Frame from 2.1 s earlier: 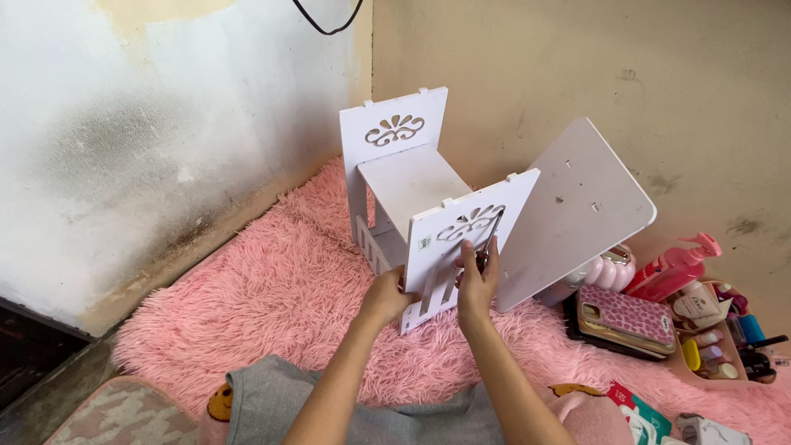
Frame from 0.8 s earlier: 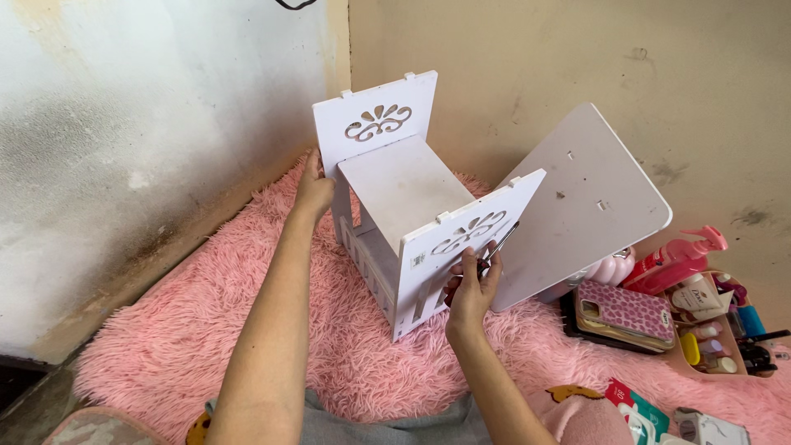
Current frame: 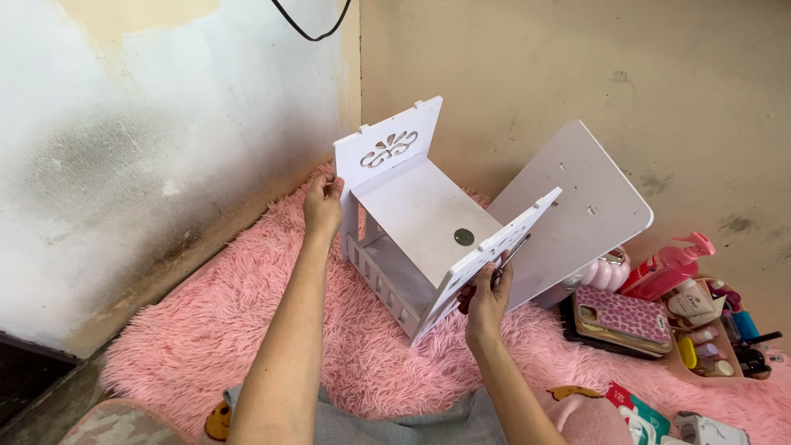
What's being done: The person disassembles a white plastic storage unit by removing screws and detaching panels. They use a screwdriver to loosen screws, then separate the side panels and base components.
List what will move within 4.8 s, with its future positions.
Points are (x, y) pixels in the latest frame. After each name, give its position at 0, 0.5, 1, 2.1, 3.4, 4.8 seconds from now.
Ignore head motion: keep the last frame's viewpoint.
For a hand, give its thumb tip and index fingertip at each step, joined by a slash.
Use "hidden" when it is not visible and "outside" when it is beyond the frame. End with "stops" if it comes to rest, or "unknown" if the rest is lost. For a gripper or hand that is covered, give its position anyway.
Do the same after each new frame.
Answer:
white plastic storage unit: (424, 225) (408, 222) (404, 218) (400, 221) (407, 202) (403, 207)
red-handled screwdriver: (498, 272) (497, 252) hidden (493, 246) (499, 209) (493, 226)
left hand: (339, 181)/(340, 179) (316, 188)/(317, 192) (317, 210)/(318, 213) (334, 216)/(321, 206) (361, 219)/(335, 197) (375, 259)/(355, 237)
right hand: (491, 264)/(504, 250) (492, 243)/(495, 229) (489, 213)/(484, 200) (490, 237)/(478, 251) (485, 196)/(485, 203) (477, 225)/(478, 219)

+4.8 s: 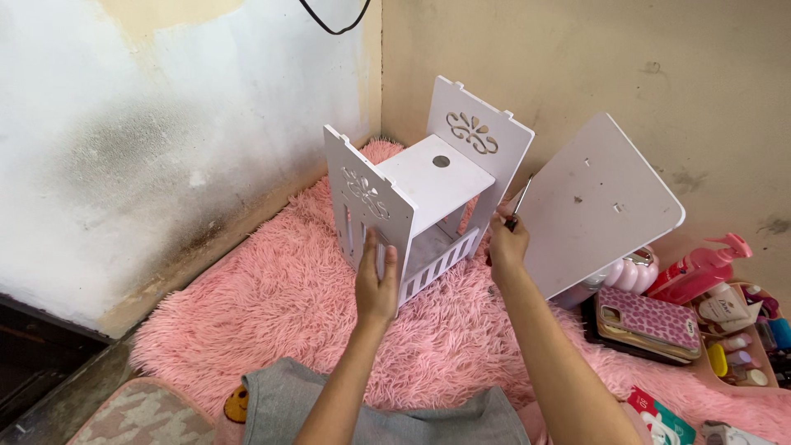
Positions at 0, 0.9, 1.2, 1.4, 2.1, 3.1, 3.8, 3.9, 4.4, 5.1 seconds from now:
white plastic storage unit: (420, 198) (421, 200) (421, 199) (419, 200) (421, 194) (408, 203) (417, 196) (418, 193) (423, 187) (414, 179)
red-handled screwdriver: (512, 219) (470, 243) (468, 230) (462, 222) (480, 208) (493, 212) (488, 232) (489, 229) (496, 209) (511, 256)
left hand: (391, 247)/(372, 226) (337, 201)/(336, 197) (325, 184)/(320, 181) (332, 185)/(326, 163) (341, 204)/(332, 173) (358, 247)/(354, 243) (370, 232)/(365, 230) (372, 227)/(368, 225) (375, 202)/(372, 205) (368, 182)/(366, 190)
right hand: (496, 217)/(496, 212) (453, 234)/(458, 230) (455, 217)/(452, 222) (440, 218)/(445, 220) (463, 214)/(475, 190) (479, 211)/(479, 211) (473, 222)/(474, 234) (476, 216)/(476, 229) (480, 190)/(480, 203) (497, 250)/(497, 246)

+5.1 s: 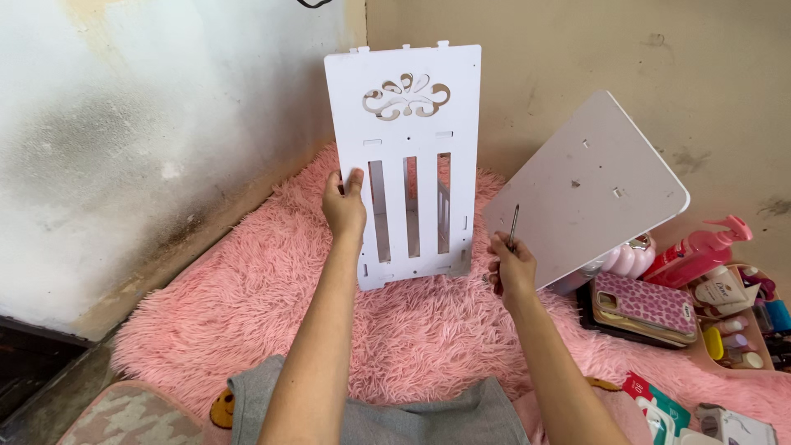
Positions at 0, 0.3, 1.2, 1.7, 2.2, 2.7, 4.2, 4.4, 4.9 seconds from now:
white plastic storage unit: (408, 167) (405, 158) (401, 153) stops
red-handled screwdriver: (509, 245) (495, 272) (494, 288) (467, 294) stops
left hand: (359, 172)/(358, 180) (355, 162)/(355, 169) (355, 155)/(353, 166) (353, 153)/(353, 161) (353, 149)/(352, 158) (353, 150)/(351, 158) (352, 151)/(349, 155) stops
right hand: (494, 239)/(495, 235) (478, 264)/(477, 268) (476, 274)/(479, 282) (454, 279)/(454, 280) (454, 295)/(471, 284) (457, 298)/(475, 283) (435, 277)/(433, 277) (434, 286)/(432, 287) (434, 266)/(446, 249)

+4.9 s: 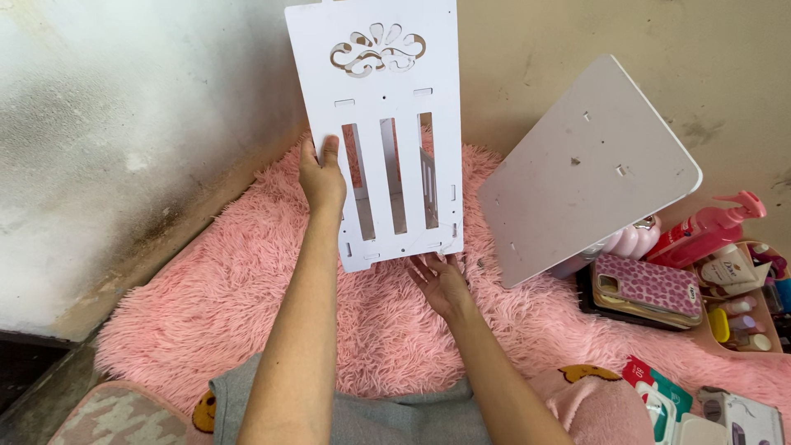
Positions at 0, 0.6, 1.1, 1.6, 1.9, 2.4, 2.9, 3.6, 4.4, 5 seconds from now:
white plastic storage unit: (384, 131) (385, 133) (385, 134) (384, 136) (384, 138) (382, 141) (391, 149) (398, 174) (388, 175) (388, 175)
left hand: (333, 136)/(329, 138) (334, 138)/(328, 138) (333, 140)/(328, 143) (333, 143)/(331, 148) (336, 143)/(332, 147) (337, 147)/(335, 149) (348, 165)/(341, 165) (345, 227)/(344, 226) (359, 304)/(354, 283) (360, 303)/(358, 288)
right hand: (428, 258)/(441, 238) (428, 253)/(427, 250) (417, 284)/(416, 281) (403, 264)/(407, 263) (394, 278)/(391, 278) (354, 315)/(354, 311) (323, 346)/(330, 339) (336, 296)/(340, 295) (339, 290)/(343, 278) (321, 212)/(327, 159)

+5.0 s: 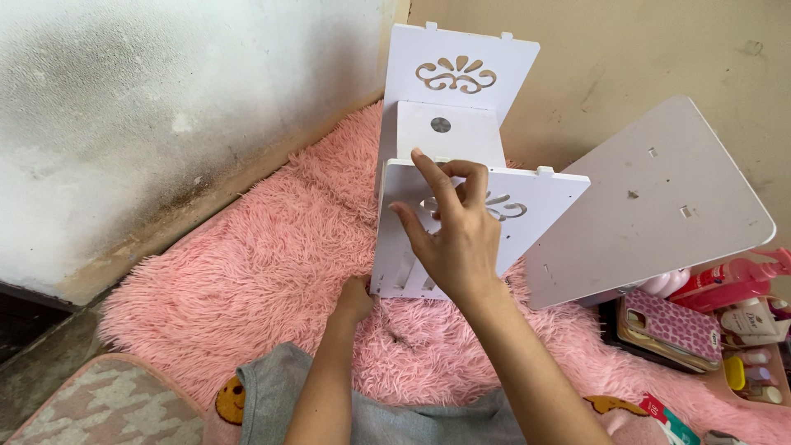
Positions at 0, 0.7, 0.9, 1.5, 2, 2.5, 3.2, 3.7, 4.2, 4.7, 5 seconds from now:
white plastic storage unit: (457, 177) (463, 163) (468, 163) (469, 170) (466, 175) (461, 171) (458, 172) (458, 176) (463, 176) (466, 163) (466, 158)
strand of hair and lint: (395, 334) (396, 332) (393, 330) (335, 262) (303, 254) (205, 265) hidden hidden hidden hidden hidden
left hand: (375, 297)/(374, 281) (378, 299)/(375, 295) (364, 292)/(364, 290) (288, 234)/(290, 235) (232, 231)/(230, 232) (152, 260)/(149, 265) (238, 280)/(209, 263) (305, 258)/(265, 222) (281, 248)/(261, 231) (310, 230)/(300, 215) (314, 229)/(306, 209)
right hand: (395, 208)/(419, 155) (437, 146)/(453, 111) (448, 141)/(462, 107) (445, 150)/(461, 116) (443, 161)/(455, 126) (439, 159)/(453, 127) (435, 164)/(449, 133) (433, 168)/(449, 137) (436, 170)/(450, 138) (443, 169)/(458, 136) (446, 168)/(462, 136)

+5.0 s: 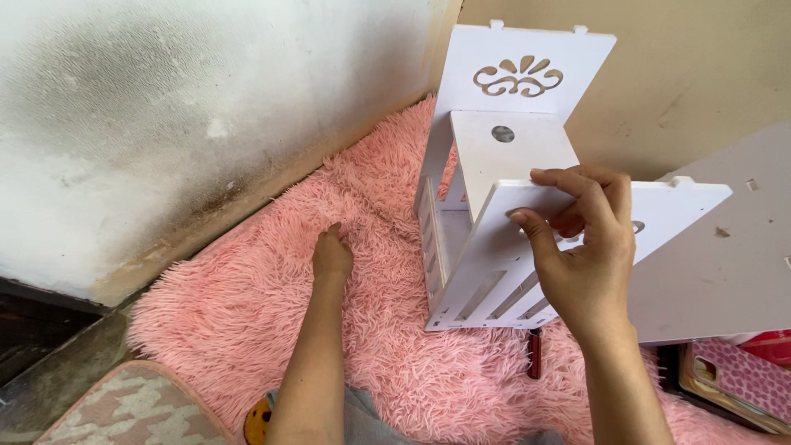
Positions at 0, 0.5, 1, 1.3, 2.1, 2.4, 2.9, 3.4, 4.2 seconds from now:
white plastic storage unit: (529, 195) (525, 197) (518, 208) (512, 210) (512, 216) (517, 223) (529, 225) (523, 216) (502, 198)
left hand: (343, 244)/(337, 223) (320, 246)/(323, 237) (244, 275)/(244, 267) (183, 307)/(183, 299) (190, 334)/(149, 319) (239, 299)/(207, 284) (375, 300)/(369, 268) (451, 289)/(433, 270) (448, 256)/(429, 245)
right hand: (513, 212)/(538, 178) (511, 210)/(534, 176) (502, 206)/(524, 174) (499, 207)/(520, 176) (500, 208)/(519, 177) (498, 204)/(518, 171) (495, 201)/(514, 169) (492, 211)/(516, 160) (588, 292)/(595, 281)

